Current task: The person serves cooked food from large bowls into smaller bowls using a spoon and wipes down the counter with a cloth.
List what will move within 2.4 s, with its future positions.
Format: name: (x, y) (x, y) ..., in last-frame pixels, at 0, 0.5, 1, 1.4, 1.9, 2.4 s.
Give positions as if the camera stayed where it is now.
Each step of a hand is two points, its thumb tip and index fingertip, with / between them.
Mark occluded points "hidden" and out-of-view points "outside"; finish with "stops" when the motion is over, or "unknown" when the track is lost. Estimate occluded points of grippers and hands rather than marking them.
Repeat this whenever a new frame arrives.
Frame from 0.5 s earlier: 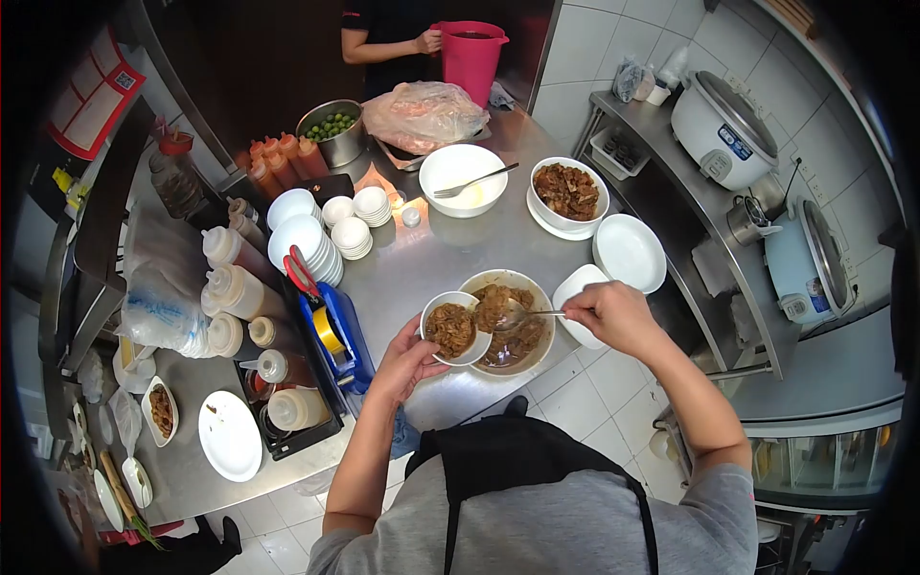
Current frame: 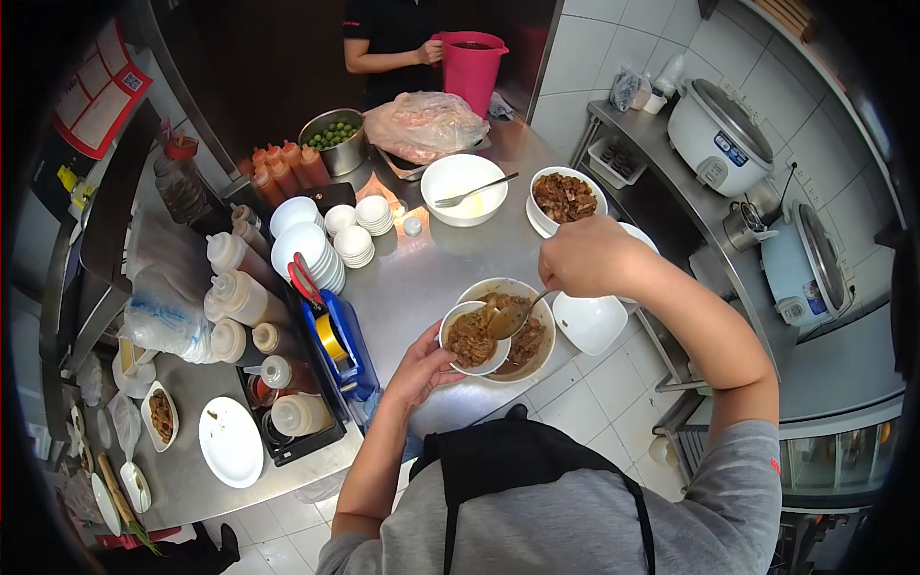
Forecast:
small white bowl of stewed meat: (474, 338) (446, 330) (423, 338) (431, 344) (461, 330) (445, 328)
metal serving spoon: (528, 306) (544, 317) (537, 361) (544, 352) (506, 309) (552, 333)
left hand: (453, 357)/(452, 321) (426, 350)/(430, 319) (404, 361)/(407, 330) (411, 365)/(415, 338) (441, 347)/(445, 319) (434, 355)/(429, 327)
right hand: (563, 282)/(560, 284) (592, 310)/(580, 313) (564, 359)/(550, 358) (584, 353)/(572, 350) (563, 321)/(543, 311) (590, 333)/(578, 327)

